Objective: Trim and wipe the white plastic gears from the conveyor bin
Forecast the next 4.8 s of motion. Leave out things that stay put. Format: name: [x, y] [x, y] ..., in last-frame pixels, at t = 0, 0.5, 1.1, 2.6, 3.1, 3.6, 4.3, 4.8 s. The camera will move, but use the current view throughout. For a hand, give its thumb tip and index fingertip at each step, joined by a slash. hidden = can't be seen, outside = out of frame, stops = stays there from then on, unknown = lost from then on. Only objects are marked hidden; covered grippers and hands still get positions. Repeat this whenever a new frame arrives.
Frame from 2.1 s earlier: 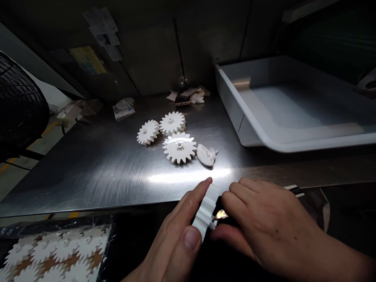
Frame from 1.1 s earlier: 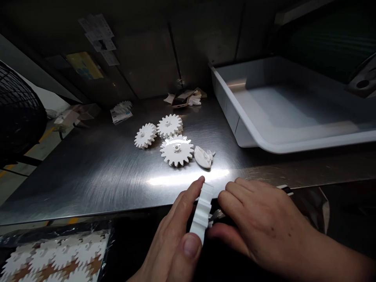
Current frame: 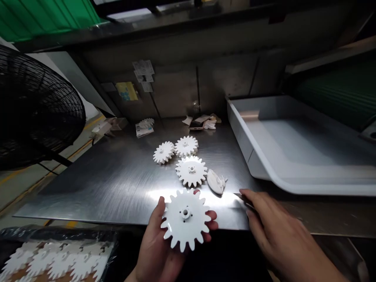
white plastic gear: [186, 219] [185, 242] [181, 271] hidden hidden [198, 275] [203, 271] [200, 270]
slim metal trimming knife: [254, 208] [246, 193] stops
folded white cloth: [216, 182] [217, 184] [234, 204] hidden hidden [246, 233] [231, 259] [229, 266]
left hand: [170, 198]/[202, 197] [166, 215]/[197, 206] [166, 227]/[197, 224] unknown
right hand: [257, 214]/[241, 195] [226, 188]/[224, 173] [236, 211]/[230, 191] unknown

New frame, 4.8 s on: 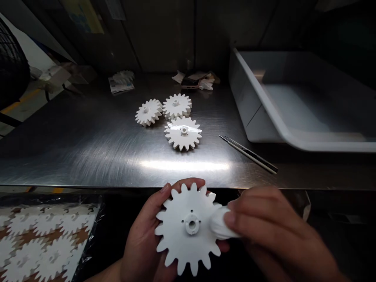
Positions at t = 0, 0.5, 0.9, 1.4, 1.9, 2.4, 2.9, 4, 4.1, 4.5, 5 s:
white plastic gear: [190, 227] [181, 226] [184, 222] [198, 209] [215, 249] [206, 243] [197, 221] [193, 214] [200, 217] [228, 261] [208, 247]
folded white cloth: [224, 223] [245, 202] [226, 226] [243, 197] [245, 202] [240, 199] [245, 200] [243, 200] [259, 199] [233, 218] [261, 212]
left hand: [177, 183]/[200, 181] [167, 183]/[190, 177] [165, 181]/[189, 177] [176, 182]/[194, 171] [214, 221]/[209, 198] [209, 212]/[208, 206] [196, 194]/[197, 189] [191, 186]/[192, 183] [195, 195]/[193, 187] [200, 233]/[218, 234] [197, 196]/[221, 199]
right hand: [250, 222]/[230, 218] [256, 211]/[245, 200] [249, 228]/[232, 222] [242, 200]/[240, 189] [249, 208]/[244, 197] [261, 215]/[240, 210] [253, 206]/[241, 200] [254, 208]/[242, 196] [258, 208]/[253, 193] [245, 226]/[234, 212] [265, 215]/[262, 205]

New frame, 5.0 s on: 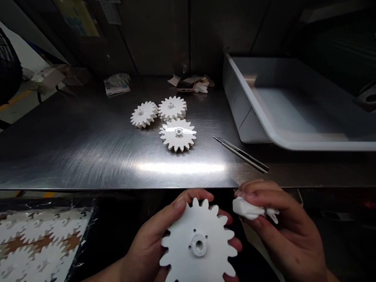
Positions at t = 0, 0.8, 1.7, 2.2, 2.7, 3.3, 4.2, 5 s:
white plastic gear: [199, 244] [193, 243] [188, 247] [203, 271] [210, 281] [198, 263] [204, 266] [186, 237]
folded white cloth: [251, 209] [250, 207] [247, 218] [279, 262] [258, 249] [252, 217] [253, 223] [233, 196]
left hand: [189, 196]/[212, 197] [186, 200]/[206, 194] [181, 201]/[203, 203] [202, 228]/[216, 239] [216, 245]/[221, 255] [193, 208]/[212, 221] [201, 217]/[218, 230] [178, 194]/[197, 197]
right hand: [254, 213]/[250, 203] [252, 213]/[243, 207] [243, 216]/[237, 214] [263, 276]/[264, 262] outside/[260, 281] [258, 223]/[251, 216] [255, 225]/[248, 224] [240, 200]/[230, 196]

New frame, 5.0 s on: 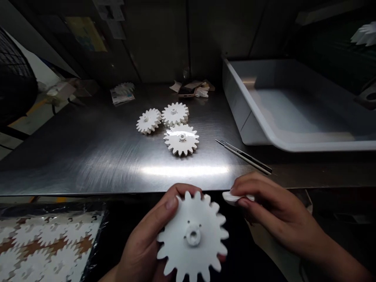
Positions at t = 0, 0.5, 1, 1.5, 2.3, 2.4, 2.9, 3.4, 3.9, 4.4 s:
white plastic gear: [193, 236] [184, 231] [183, 227] [178, 199] [216, 254] [212, 248] [198, 244] [198, 249] [199, 253] [201, 259]
folded white cloth: [236, 197] [245, 206] [235, 196] [233, 218] [219, 213] [238, 181] [237, 196] [221, 204] [239, 206] [228, 227]
left hand: [184, 196]/[201, 199] [177, 193]/[191, 186] [176, 193]/[190, 185] [158, 180]/[171, 166] [211, 227]/[228, 221] [203, 211]/[223, 206] [180, 195]/[212, 192] [193, 218]/[211, 204] [180, 202]/[213, 204] [190, 213]/[217, 221]
right hand: [243, 201]/[233, 197] [252, 213]/[243, 200] [238, 205]/[229, 197] [237, 217]/[229, 203] [226, 213]/[217, 200] [237, 191]/[232, 174] [242, 196]/[234, 190] [242, 214]/[220, 211] [246, 205]/[234, 200] [243, 226]/[223, 229]

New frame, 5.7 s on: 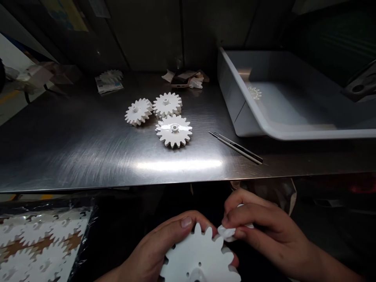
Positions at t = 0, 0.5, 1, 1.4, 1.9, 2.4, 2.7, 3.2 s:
white plastic gear: [199, 264] [204, 263] [201, 262] [197, 263] [191, 244] [189, 238] [184, 229] [179, 227]
folded white cloth: [231, 230] [236, 225] [245, 215] [226, 218] [240, 200] [221, 215] [233, 202] [230, 200]
left hand: [193, 217]/[214, 236] [195, 214]/[213, 233] [194, 214]/[215, 234] [191, 218]/[210, 235] [181, 200]/[202, 210] [179, 196]/[195, 202] [170, 191]/[183, 187] [162, 189]/[179, 186]
right hand: [233, 230]/[223, 232] [244, 223]/[233, 224] [250, 216]/[237, 215] [230, 223]/[225, 220] [238, 204]/[232, 200] [239, 219]/[221, 216] [241, 203]/[229, 201] [237, 200]/[224, 200]

